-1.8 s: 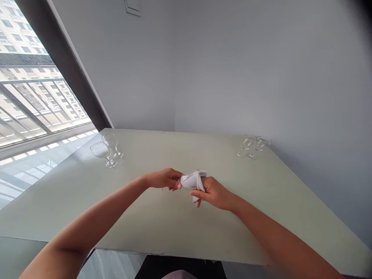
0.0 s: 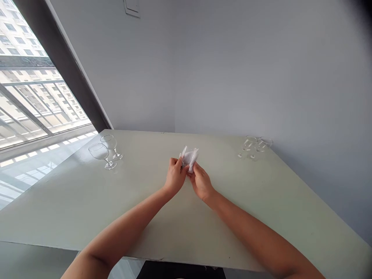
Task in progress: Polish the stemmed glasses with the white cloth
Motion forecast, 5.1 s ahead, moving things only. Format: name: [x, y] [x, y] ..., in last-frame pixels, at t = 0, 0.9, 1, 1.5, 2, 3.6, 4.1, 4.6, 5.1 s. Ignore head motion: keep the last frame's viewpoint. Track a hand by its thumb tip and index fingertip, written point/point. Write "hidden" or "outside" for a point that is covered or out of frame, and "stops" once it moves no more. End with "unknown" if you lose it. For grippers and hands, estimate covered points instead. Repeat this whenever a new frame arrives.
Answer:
white cloth: [189, 159] [197, 160] [184, 165] [171, 202] [167, 209] [154, 207] [175, 175] [204, 170] [173, 179]
clear stemmed glass: [185, 160] [166, 160] [167, 161] [161, 149] [221, 151] [230, 147] stops
clear stemmed glass: [102, 156] [102, 156] [102, 156] [102, 156] [102, 156] [98, 154] [132, 146] [173, 160] [174, 167]
left hand: [187, 167]/[186, 159] [170, 154]/[169, 155] [171, 154]/[172, 158] [166, 146]/[162, 142] [193, 175]/[191, 153] [111, 155]/[95, 153] [140, 151]/[129, 142] [171, 165]/[166, 153] [170, 169]/[174, 157]
right hand: [194, 161]/[187, 161] [193, 167]/[190, 167] [186, 180]/[181, 177] [182, 183]/[180, 178] [212, 155]/[210, 155] [152, 219]/[152, 196] [180, 166]/[179, 172] [205, 161]/[199, 163] [177, 173]/[172, 178]

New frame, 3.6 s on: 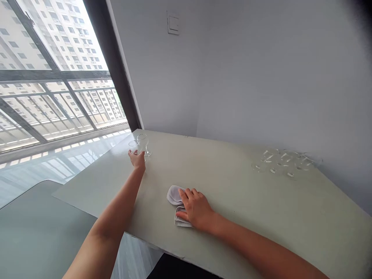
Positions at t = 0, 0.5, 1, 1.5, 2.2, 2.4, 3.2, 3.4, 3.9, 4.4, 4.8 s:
white cloth: [180, 205] [203, 178] [236, 178] [202, 181] [210, 187] [209, 184] [241, 175] [218, 176] [217, 184] [228, 190] [227, 195]
clear stemmed glass: [135, 149] [167, 146] [203, 163] [203, 171] [204, 166] [206, 173] [205, 168] [207, 170] [211, 178] [217, 187] [221, 185]
left hand: [145, 151]/[132, 147] [172, 151]/[163, 142] [198, 168]/[194, 156] [197, 171]/[202, 161] [196, 170]/[197, 159] [198, 174]/[203, 163] [198, 171]/[200, 161] [200, 173]/[202, 162] [202, 178]/[212, 170] [215, 198]/[223, 183] [217, 193]/[218, 180]
right hand: [177, 215]/[177, 194] [209, 170]/[206, 176] [237, 169]/[230, 170] [206, 176]/[200, 180] [211, 174]/[212, 183] [215, 173]/[211, 181] [256, 175]/[250, 179] [229, 179]/[223, 184] [212, 190]/[205, 188] [222, 203]/[221, 209] [228, 197]/[223, 205]

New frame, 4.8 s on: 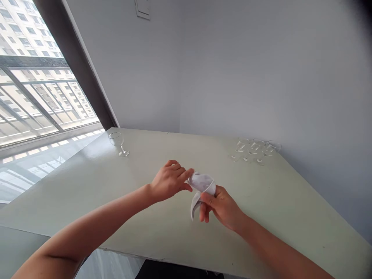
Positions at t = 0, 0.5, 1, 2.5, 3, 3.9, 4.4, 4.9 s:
white cloth: [201, 189] [199, 192] [198, 192] [200, 180] [190, 174] [196, 165] [190, 185] [201, 170]
clear stemmed glass: [194, 180] [194, 182] [192, 181] [183, 190] [181, 184] [196, 164] [192, 164] [178, 164]
left hand: [193, 189]/[194, 175] [191, 189]/[192, 176] [189, 185]/[193, 175] [183, 192]/[178, 200] [177, 185]/[176, 191] [192, 171]/[193, 164] [196, 170]/[194, 160] [184, 162]/[184, 162]
right hand: [201, 191]/[198, 200] [200, 188]/[197, 197] [201, 184]/[197, 191] [205, 194]/[192, 193] [192, 197]/[183, 185] [204, 166]/[195, 166] [199, 172]/[195, 177] [208, 168]/[203, 172]

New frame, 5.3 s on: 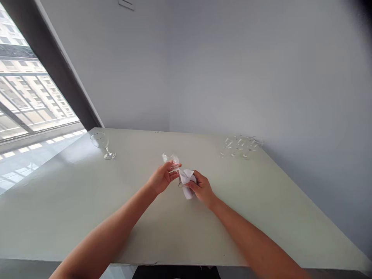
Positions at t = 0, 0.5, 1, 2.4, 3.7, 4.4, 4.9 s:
white cloth: [187, 182] [167, 204] [167, 204] [167, 204] [192, 185] [179, 182] [175, 196]
clear stemmed glass: [172, 164] [162, 159] [208, 149] [213, 147] stops
clear stemmed glass: [103, 145] [103, 145] [103, 145] [100, 145] [154, 159] [163, 168] [167, 175]
left hand: [173, 162]/[177, 164] [169, 158]/[161, 148] [183, 166]/[180, 154] [112, 148]/[104, 145] [156, 165]/[155, 159] [159, 170]/[162, 159] [162, 176]/[171, 163]
right hand: [185, 181]/[184, 179] [188, 173]/[185, 167] [203, 155]/[203, 153] [173, 194]/[173, 192] [174, 176]/[175, 169] [179, 167]/[176, 169] [174, 179]/[168, 177]

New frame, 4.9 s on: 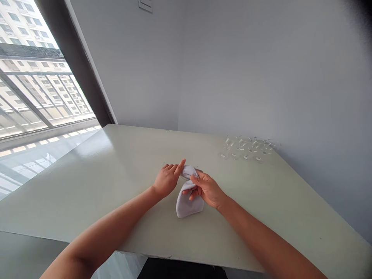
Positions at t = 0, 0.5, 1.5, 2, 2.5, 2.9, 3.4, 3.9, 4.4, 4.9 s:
white cloth: [189, 194] [193, 190] [194, 196] [197, 190] [194, 187] [201, 189] [201, 162] [194, 165] [185, 177] [184, 189]
clear stemmed glass: [186, 171] [196, 174] [196, 185] [197, 179] [197, 176] [197, 187] [189, 172] [191, 169] [182, 165] [179, 169]
left hand: [176, 173]/[185, 161] [182, 175]/[190, 169] [190, 187]/[188, 190] [189, 182]/[187, 180] [186, 177]/[188, 175] [190, 186]/[186, 194] [183, 178]/[179, 183] [187, 178]/[184, 182] [182, 173]/[178, 180] [182, 168]/[181, 162]
right hand: [191, 176]/[184, 174] [198, 180]/[196, 180] [200, 199]/[194, 190] [201, 189]/[198, 187] [202, 178]/[199, 180] [204, 193]/[204, 198] [195, 187]/[192, 177] [203, 153]/[200, 157] [186, 173]/[183, 176] [187, 176]/[183, 180]

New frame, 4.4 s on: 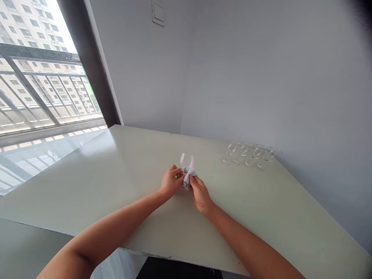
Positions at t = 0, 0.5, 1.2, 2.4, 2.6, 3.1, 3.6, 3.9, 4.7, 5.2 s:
white cloth: [188, 178] [187, 190] [188, 178] [177, 202] [177, 202] [177, 202] [177, 202] [177, 202] [219, 160] [199, 177]
clear stemmed glass: [187, 166] [184, 169] [177, 163] [185, 162] [200, 164] [289, 172] [284, 161] stops
left hand: [186, 175]/[181, 181] [186, 169]/[185, 163] [178, 160]/[179, 163] [188, 168]/[176, 150] [206, 179]/[196, 152] [192, 190]/[196, 181] [194, 193]/[197, 189] [185, 170]/[186, 168] [162, 163]/[162, 160] [197, 176]/[196, 166]
right hand: [190, 174]/[186, 177] [191, 177]/[187, 181] [188, 189]/[184, 182] [190, 173]/[189, 167] [199, 174]/[195, 173] [276, 171]/[275, 171] [280, 162]/[283, 162] [253, 165]/[249, 163] [216, 153]/[212, 154] [211, 211]/[208, 215]

